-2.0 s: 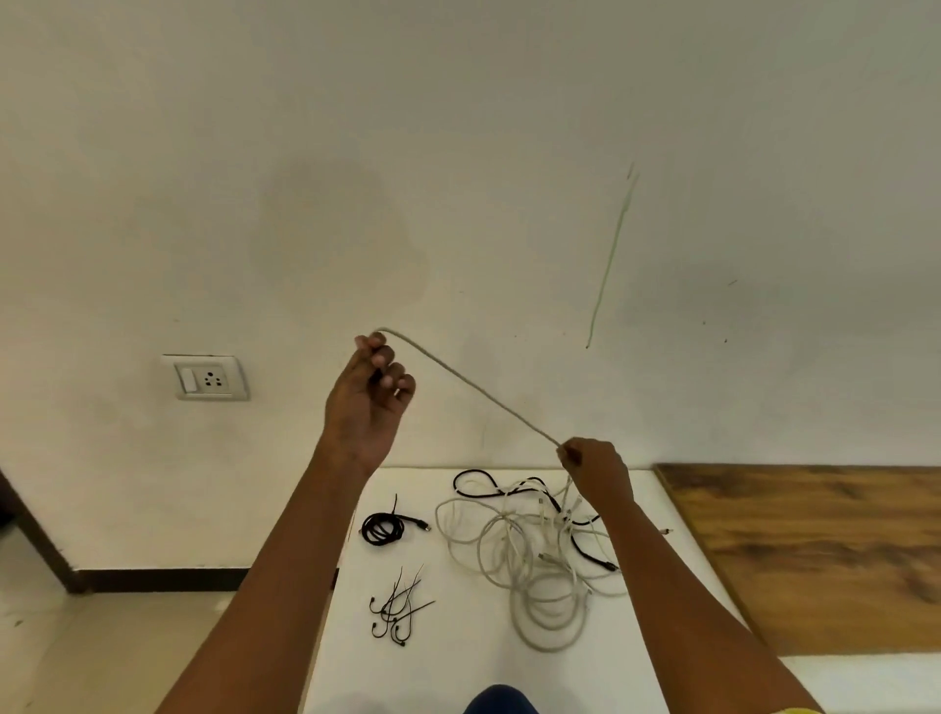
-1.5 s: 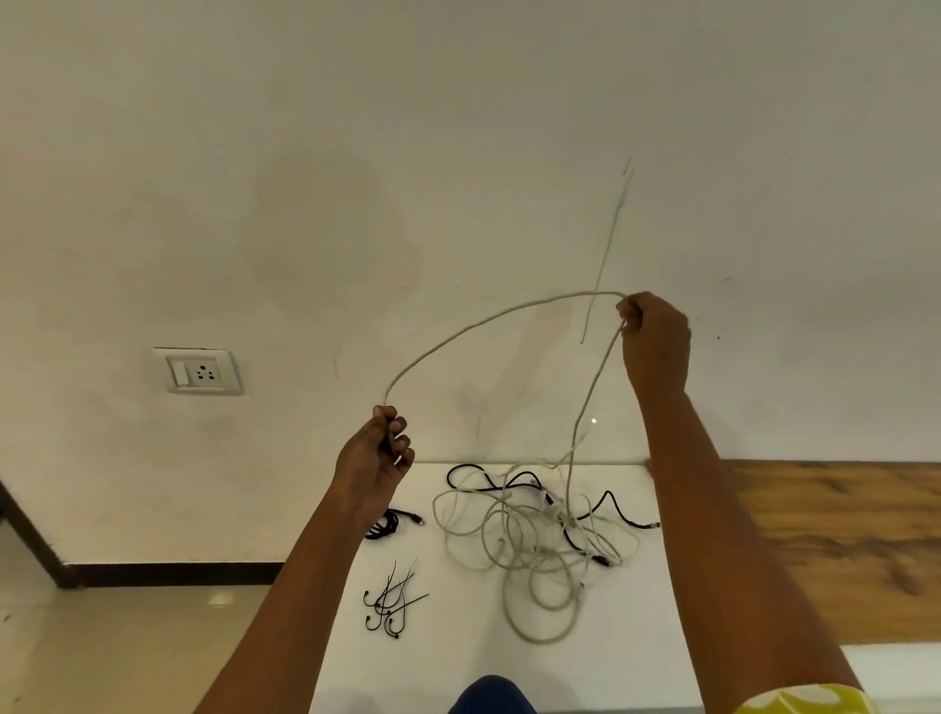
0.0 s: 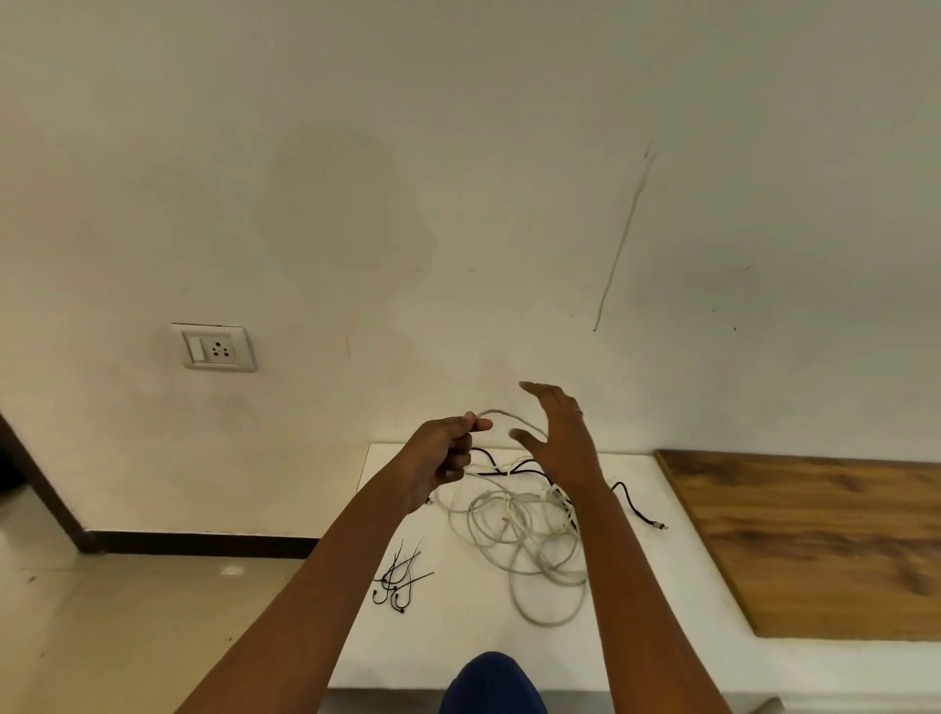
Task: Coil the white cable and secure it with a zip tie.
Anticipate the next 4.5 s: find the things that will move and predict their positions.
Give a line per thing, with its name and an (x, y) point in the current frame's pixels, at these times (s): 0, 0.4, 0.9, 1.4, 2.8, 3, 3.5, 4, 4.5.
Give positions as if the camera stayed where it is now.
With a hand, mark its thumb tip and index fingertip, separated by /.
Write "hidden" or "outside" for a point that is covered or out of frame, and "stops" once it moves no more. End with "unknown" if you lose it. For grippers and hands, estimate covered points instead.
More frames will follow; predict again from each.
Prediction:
grey-white braided cable: (522, 421) (485, 395) (465, 409) (485, 404) (473, 429) (483, 436) (463, 364) (406, 384) (479, 434)
left hand: (471, 414)/(489, 427) (431, 356)/(433, 361) (394, 360)/(410, 365) (467, 404)/(490, 424) (466, 405)/(490, 433) (473, 401)/(484, 427) (428, 337)/(442, 339) (398, 353)/(412, 359) (477, 406)/(489, 437)
right hand: (511, 428)/(515, 391) (502, 419)/(494, 428) (484, 413)/(484, 436) (501, 380)/(499, 412) (493, 391)/(494, 400) (492, 396)/(491, 407) (500, 422)/(490, 437) (488, 436)/(485, 450) (501, 408)/(495, 420)

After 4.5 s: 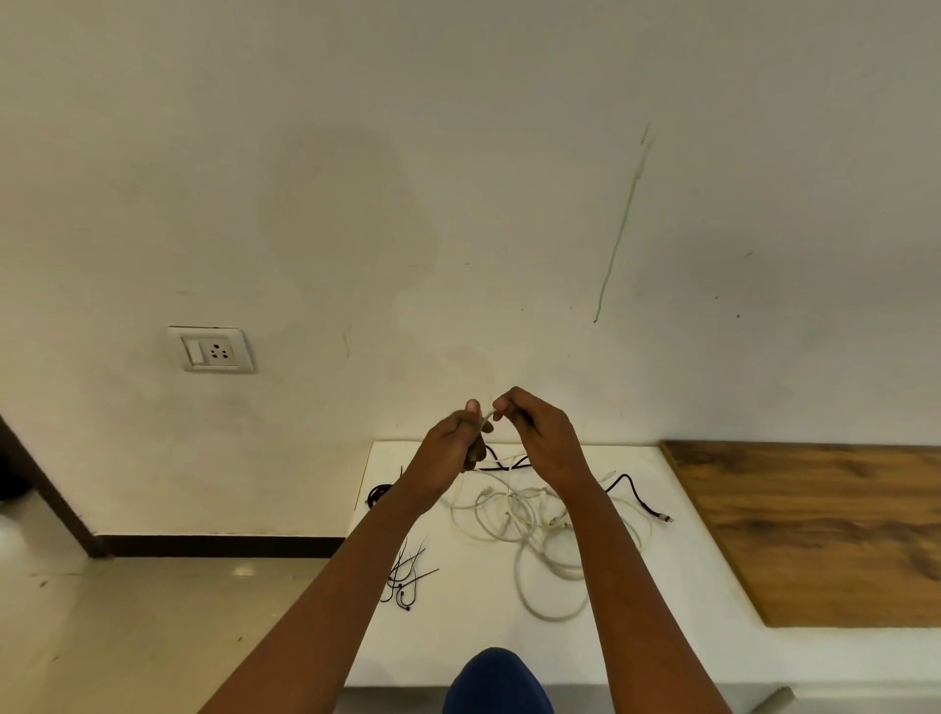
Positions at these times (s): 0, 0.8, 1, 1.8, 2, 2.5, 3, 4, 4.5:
grey-white braided cable: (479, 430) (441, 366) (417, 360) (475, 441) (479, 439) (439, 411) (439, 427) (454, 487) (459, 483)
left hand: (476, 402)/(489, 432) (411, 324)/(425, 334) (403, 325)/(423, 330) (481, 403)/(495, 445) (479, 397)/(484, 432) (430, 376)/(440, 380) (454, 410)/(450, 428) (458, 447)/(485, 484) (442, 458)/(451, 482)
right hand: (501, 403)/(495, 415) (507, 430)/(498, 440) (492, 432)/(488, 447) (486, 412)/(486, 411) (493, 406)/(485, 414) (474, 452)/(460, 443) (459, 466)/(446, 454) (449, 487)/(450, 447) (450, 486)/(447, 452)

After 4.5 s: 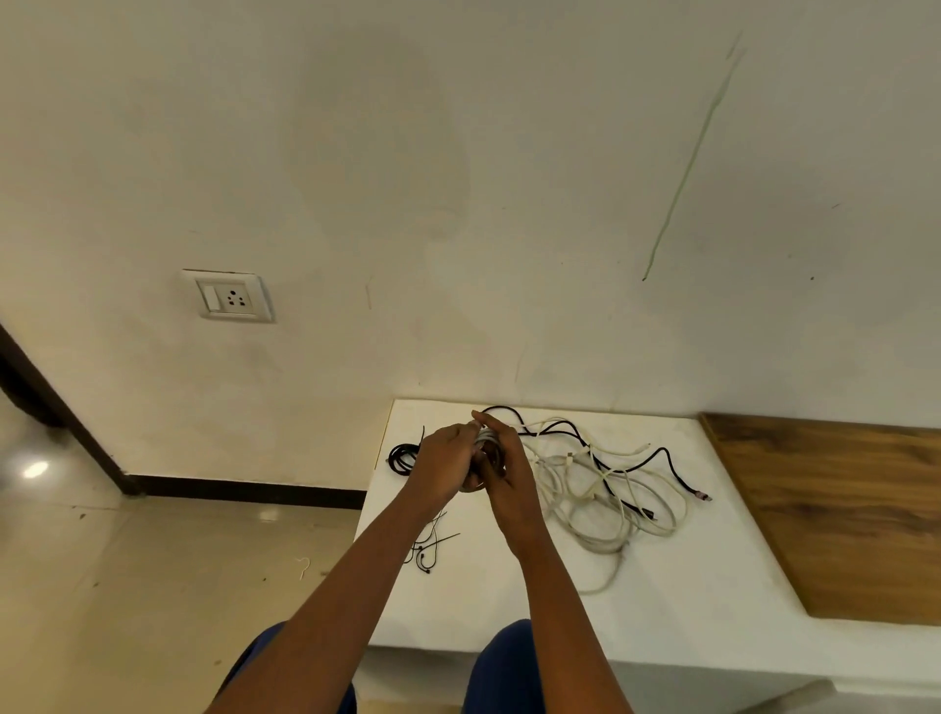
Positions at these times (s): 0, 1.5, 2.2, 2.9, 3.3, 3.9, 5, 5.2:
grey-white braided cable: (488, 450) (467, 482) (464, 489) (456, 508) (468, 502) (475, 504) stops
black zip tie: hidden hidden hidden hidden (399, 529) (405, 530) (471, 480) (465, 489)
left hand: (470, 422)/(480, 449) (456, 486)/(445, 434) (455, 486)/(456, 456) (452, 494)/(456, 469) (397, 518)/(391, 512) (397, 517)/(393, 519) (460, 487)/(455, 473) (460, 493)/(463, 480)
right hand: (478, 452)/(476, 417) (474, 462)/(470, 458) (468, 472)/(464, 467) (467, 479)/(453, 476) (484, 477)/(468, 471) (491, 481)/(475, 472) (464, 481)/(458, 481) (468, 469)/(468, 475)

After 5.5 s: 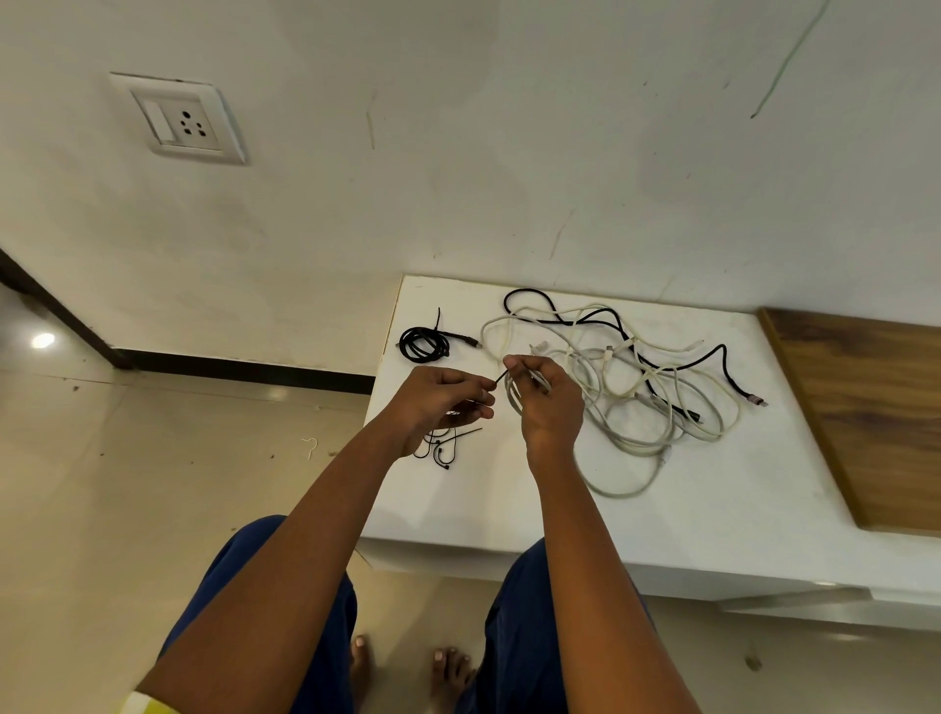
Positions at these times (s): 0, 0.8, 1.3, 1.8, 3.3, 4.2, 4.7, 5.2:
grey-white braided cable: (522, 389) (508, 383) (492, 373) (498, 377) (504, 386) stops
black zip tie: (500, 377) (489, 380) hidden hidden (501, 336) (511, 349) stops
left hand: (484, 395)/(494, 390) (487, 372)/(484, 384) (486, 378)/(496, 383) (487, 373)/(502, 380) (502, 351)/(494, 331) (501, 362)/(497, 362) stops
right hand: (508, 353)/(508, 359) (534, 361)/(526, 357) (517, 364)/(522, 352) (512, 365)/(503, 357) (516, 350)/(509, 357) stops

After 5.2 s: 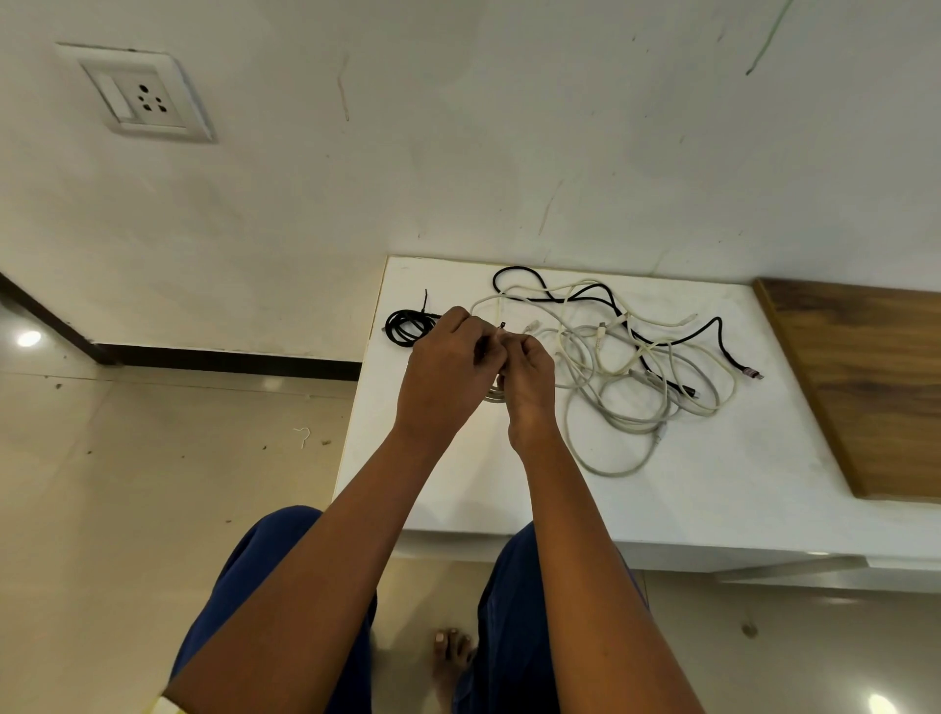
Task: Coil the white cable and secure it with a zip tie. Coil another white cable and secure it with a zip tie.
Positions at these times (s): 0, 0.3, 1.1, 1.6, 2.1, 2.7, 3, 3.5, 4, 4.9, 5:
grey-white braided cable: (497, 374) (496, 374) (485, 366) (486, 369) (485, 370) (489, 385) (493, 380) (468, 354) (456, 358) (451, 367) (451, 367)
black zip tie: (500, 328) (497, 328) (486, 320) (483, 322) (472, 320) (474, 331) (508, 329) (491, 315) (475, 328) (485, 359) (485, 359)
thick white cable: (619, 400) (619, 400) (619, 400) (619, 400) (619, 400) (619, 400) (619, 400) (619, 400) (619, 400) (648, 384) (667, 383)
left hand: (489, 341)/(486, 341) (487, 340)/(487, 338) (481, 329)/(483, 321) (484, 330)/(483, 321) (473, 324)/(472, 318) (479, 340)/(477, 331) (455, 336)/(447, 324) (445, 351)/(442, 341) (446, 350)/(435, 341) (534, 366)/(548, 361) (552, 372)/(561, 368)
right hand: (500, 334)/(493, 346) (498, 338)/(491, 345) (489, 332)/(476, 329) (492, 332)/(490, 335) (482, 340)/(480, 338) (486, 345)/(479, 358) (511, 359)/(500, 350) (491, 357)/(486, 345) (500, 362)/(490, 352) (594, 367)/(595, 364) (611, 359)/(611, 357)

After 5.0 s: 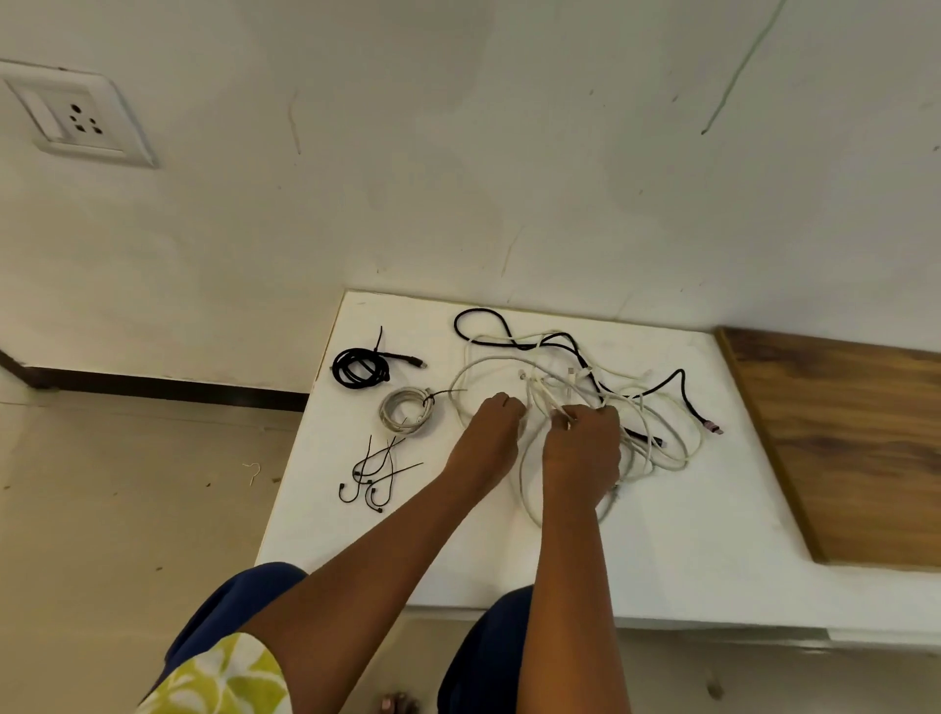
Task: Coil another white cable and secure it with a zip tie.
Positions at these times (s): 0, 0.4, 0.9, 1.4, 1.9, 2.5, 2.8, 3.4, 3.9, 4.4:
thick white cable: (617, 449) (587, 425) (576, 424) (590, 401) (824, 178) (688, 147) (707, 164) (708, 329) (569, 100) (514, 266)
left hand: (508, 421)/(518, 417) (550, 450)/(564, 433) (496, 413)/(519, 373) (557, 388)/(577, 429) (678, 147)/(710, 171) outside (487, 153)/(530, 171) (585, 226)/(611, 264) outside (423, 207)/(456, 197)
right hand: (567, 412)/(568, 408) (603, 399)/(612, 387) (566, 417)/(574, 396) (597, 364)/(580, 344) (725, 207)/(698, 197) (634, 224)/(617, 249) (652, 183)/(622, 222) (616, 226)/(599, 267) (586, 274)/(569, 299) (578, 247)/(549, 298)

